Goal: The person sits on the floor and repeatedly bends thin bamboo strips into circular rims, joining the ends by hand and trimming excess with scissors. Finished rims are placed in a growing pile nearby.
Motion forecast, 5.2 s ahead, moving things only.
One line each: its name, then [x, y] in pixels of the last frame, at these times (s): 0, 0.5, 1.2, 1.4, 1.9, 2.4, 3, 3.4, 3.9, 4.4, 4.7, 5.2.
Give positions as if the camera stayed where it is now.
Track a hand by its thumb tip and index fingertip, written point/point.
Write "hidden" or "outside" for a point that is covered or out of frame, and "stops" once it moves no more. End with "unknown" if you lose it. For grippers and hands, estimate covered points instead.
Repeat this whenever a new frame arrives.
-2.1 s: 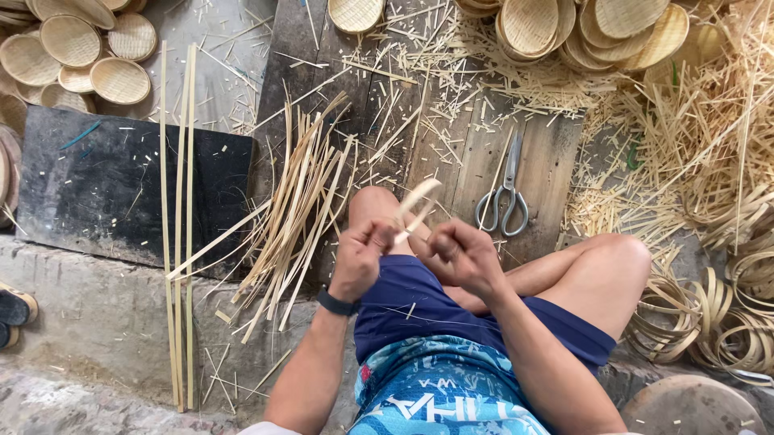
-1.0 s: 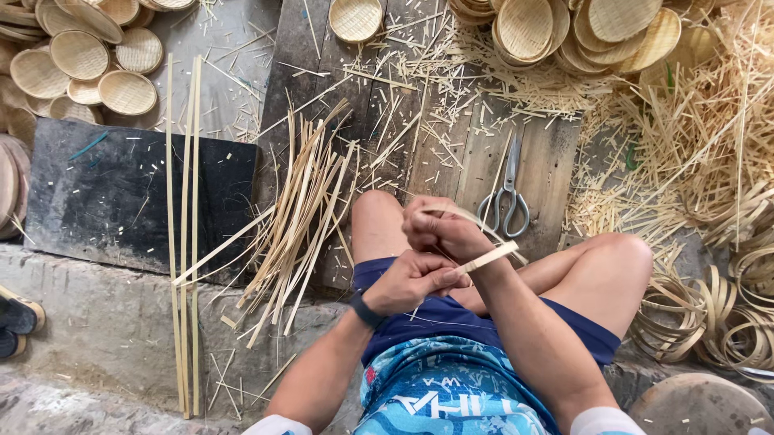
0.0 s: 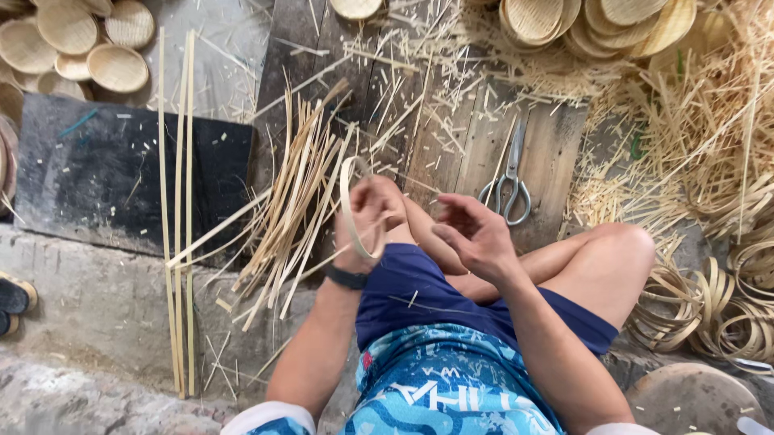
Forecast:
flat bamboo rim strip: [362, 210] [430, 254] [419, 226] [427, 231] [451, 252] [442, 255] [394, 233] [404, 239] [386, 210] [419, 240] [414, 254] [427, 264]
thin bamboo binding strip: [411, 181] [461, 271] [353, 275] [358, 248] [373, 174] [379, 197] [438, 278] [420, 324] [453, 325] [473, 203] [456, 205] [443, 215]
left hand: [373, 190]/[366, 177] [413, 215]/[425, 211] [429, 221]/[434, 217] [427, 217]/[433, 215] [434, 204]/[440, 218] [438, 210]/[440, 223] [382, 226]/[379, 215] [389, 244]/[387, 238] [393, 244]/[397, 240] [392, 206]/[407, 210] [387, 181]/[408, 225] [388, 176]/[415, 223]
right hand: [436, 228]/[438, 200] [434, 199]/[436, 197] [429, 230]/[427, 221] [448, 211]/[450, 203] [448, 215]/[450, 204] [444, 228]/[449, 220] [396, 219]/[398, 235] [393, 286]/[412, 300] [439, 248]/[445, 267] [415, 224]/[416, 197] [408, 229]/[407, 215] [404, 223]/[424, 220]

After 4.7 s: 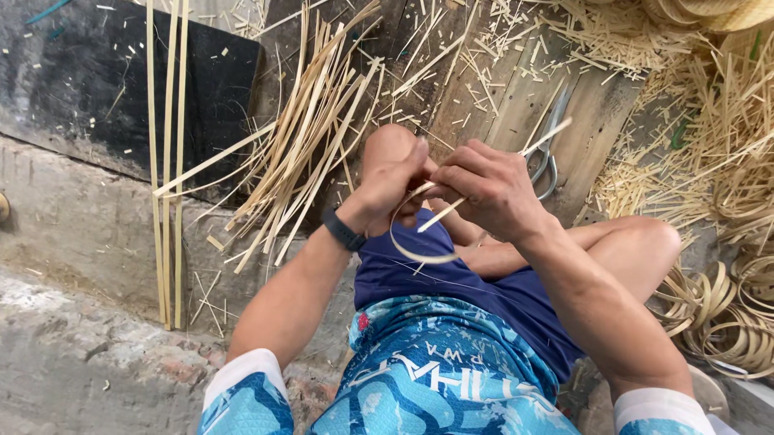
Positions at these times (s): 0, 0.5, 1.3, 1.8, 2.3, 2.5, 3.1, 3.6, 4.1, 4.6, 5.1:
flat bamboo rim strip: hidden hidden hidden [300, 166] [336, 202] [403, 182] [394, 197] [394, 195] [392, 190] [395, 188] [402, 186]
thin bamboo binding strip: [493, 176] [472, 185] [445, 45] [447, 131] hidden hidden hidden hidden [461, 193] [459, 193] [460, 184]
left hand: [416, 136]/[429, 189] [415, 131]/[433, 188] [320, 183]/[310, 176] [296, 177]/[287, 174] [354, 200]/[353, 186] [325, 212]/[326, 205] [282, 163]/[296, 150] [361, 172]/[367, 174] [389, 180]/[385, 185] [408, 173]/[396, 188] [408, 184]/[401, 192]
right hand: [432, 194]/[436, 179] [426, 187]/[450, 187] [455, 42]/[450, 47] [452, 135]/[444, 142] [462, 138]/[452, 123] [531, 119]/[529, 106] [466, 144]/[451, 158] [420, 153]/[423, 154] [426, 192]/[402, 187] [417, 194]/[400, 188] [414, 188]/[413, 177]

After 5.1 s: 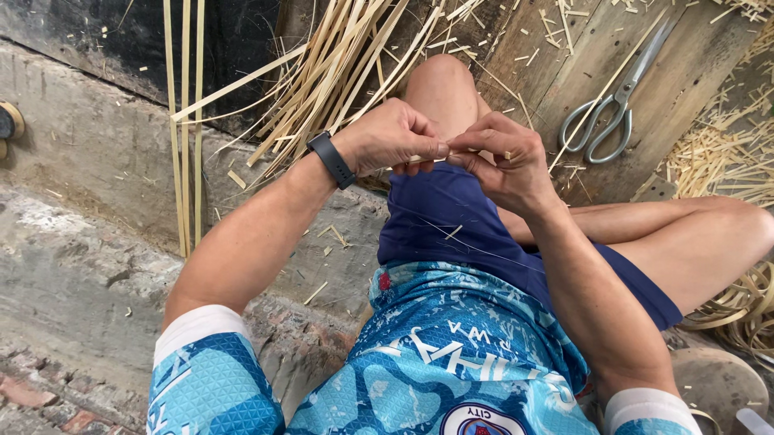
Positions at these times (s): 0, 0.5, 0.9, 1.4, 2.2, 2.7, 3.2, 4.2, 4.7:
flat bamboo rim strip: [440, 152] [431, 112] [452, 129] [469, 149] [472, 89] [476, 92] [496, 136] [524, 166] [484, 134]
thin bamboo binding strip: [508, 155] [505, 147] [503, 141] [500, 133] [478, 137] [481, 136] [472, 142] stops
left hand: [447, 150]/[437, 159] [388, 89]/[397, 102] [405, 104]/[417, 116] [429, 106]/[442, 123] [440, 132]/[452, 127] [450, 140]/[460, 134] [463, 161]/[468, 171] [501, 200]/[505, 216] [463, 177]/[476, 168]
right hand: [454, 155]/[454, 143] [624, 107]/[553, 98] [489, 123]/[525, 82] [472, 101]/[496, 96] [493, 143]/[498, 144] [487, 141]/[499, 141] [471, 132]/[474, 134] [481, 124]/[480, 137] [489, 170]/[492, 157]

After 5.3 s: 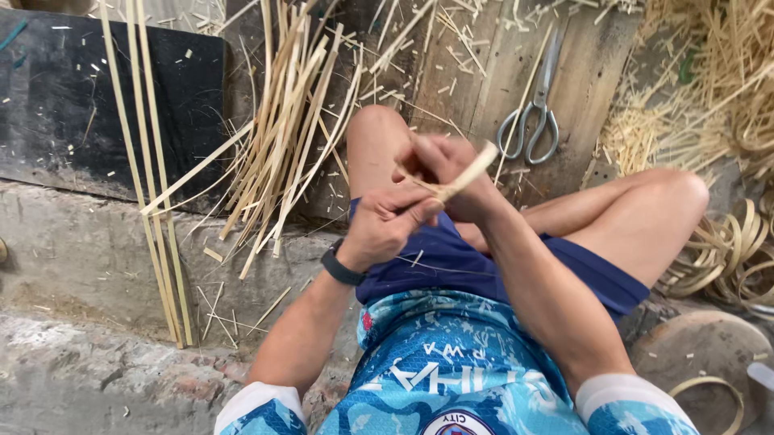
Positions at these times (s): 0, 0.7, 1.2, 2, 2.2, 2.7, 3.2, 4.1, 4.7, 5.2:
metal scissors: [537, 103] [537, 103] [537, 103] [537, 103] [537, 103] [537, 103] [537, 103] [537, 103] [553, 114] [579, 109]
flat bamboo rim strip: [457, 173] [434, 175] [442, 217] [389, 179] [398, 193] [427, 225] [431, 230] [409, 178] [389, 191] [368, 164]
thin bamboo binding strip: [418, 181] [438, 230] [438, 213] [439, 184] [428, 180] [391, 169] [385, 172] [401, 248] [363, 273] [353, 204]
left hand: [434, 205]/[443, 195] [395, 159]/[398, 158] [411, 189]/[415, 177] [410, 178]/[417, 180] [413, 182]/[422, 180] [423, 180]/[419, 190] [426, 183]/[419, 196] [386, 193]/[388, 181] [374, 185]/[370, 177] [341, 148]/[344, 153]
right hand: [418, 146]/[410, 171] [518, 196]/[478, 208] [432, 165]/[431, 167] [457, 178]/[443, 177] [442, 198]/[439, 195] [432, 182]/[438, 174] [432, 198]/[432, 187] [390, 237]/[409, 252] [528, 149]/[538, 147] [543, 149]/[574, 139]

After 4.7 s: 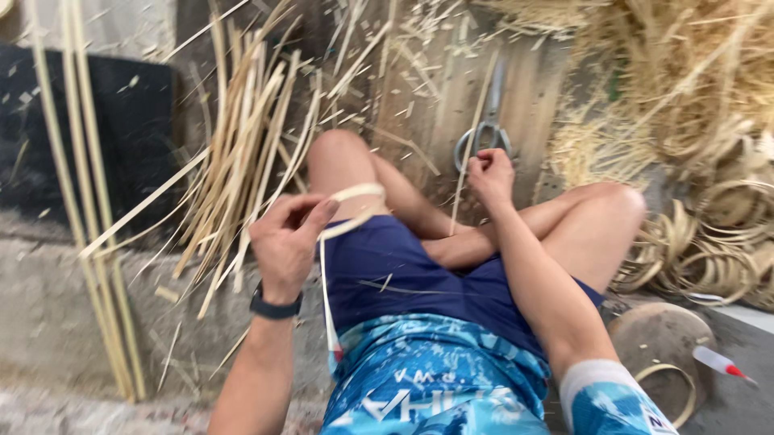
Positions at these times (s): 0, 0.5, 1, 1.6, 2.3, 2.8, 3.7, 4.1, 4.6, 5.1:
metal scissors: [490, 123] [508, 118] [488, 197] [445, 204] [423, 201] [435, 143] [425, 131] stops
flat bamboo rim strip: [346, 209] [320, 183] [334, 123] [380, 129] [361, 143] [333, 163] [409, 233] [396, 212] [380, 184] [370, 175]
thin bamboo binding strip: [328, 296] [309, 225] [370, 114] [430, 128] [442, 122] hidden hidden hidden hidden hidden
left hand: [329, 204]/[325, 197] [291, 169]/[294, 174] [314, 136]/[315, 126] [359, 154]/[363, 141] [360, 163]/[361, 152] [304, 156]/[313, 150] [369, 140]/[376, 192] [369, 149]/[381, 182] [342, 141]/[341, 173] [315, 141]/[318, 175]
right hand: [472, 157]/[480, 154] [485, 156]/[510, 145] [460, 227]/[486, 196] [437, 237]/[460, 207] [423, 227]/[443, 216] [438, 174]/[456, 151] [389, 194]/[380, 184] [399, 158]/[401, 151] [424, 144]/[413, 172] [427, 152]/[413, 181]

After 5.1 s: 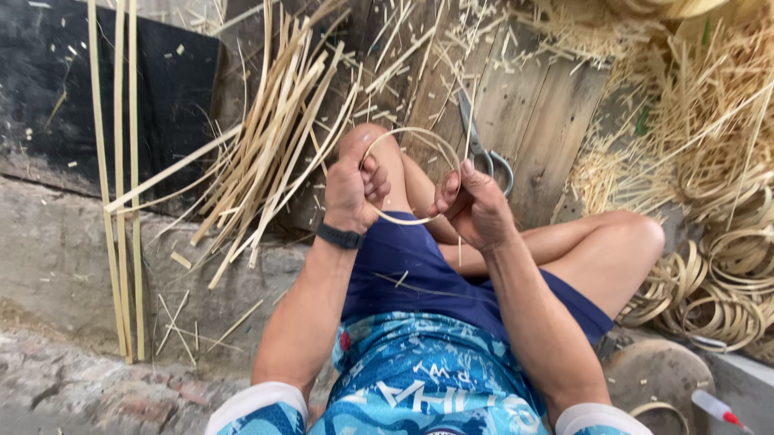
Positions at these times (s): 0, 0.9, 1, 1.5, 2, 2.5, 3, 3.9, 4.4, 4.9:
flat bamboo rim strip: hidden [294, 164] [288, 182] [401, 176] [357, 174] [360, 195] [360, 194] [363, 189] [364, 195] [374, 192]
left hand: [363, 135]/[361, 168] [295, 186]/[287, 184] [286, 181]/[277, 180] [314, 218]/[312, 206] [218, 202]/[203, 204] [293, 177]/[313, 171] [328, 169]/[328, 182] [366, 177]/[361, 194] [367, 183]/[364, 193] [372, 192]/[363, 212]
right hand: [471, 162]/[453, 188] [428, 115]/[420, 122] [439, 132]/[431, 137] [496, 126]/[494, 115] [493, 127]/[487, 107] [418, 150]/[410, 174] [376, 153]/[398, 175] [388, 189]/[361, 188] [380, 186]/[377, 179] [386, 193]/[379, 184]

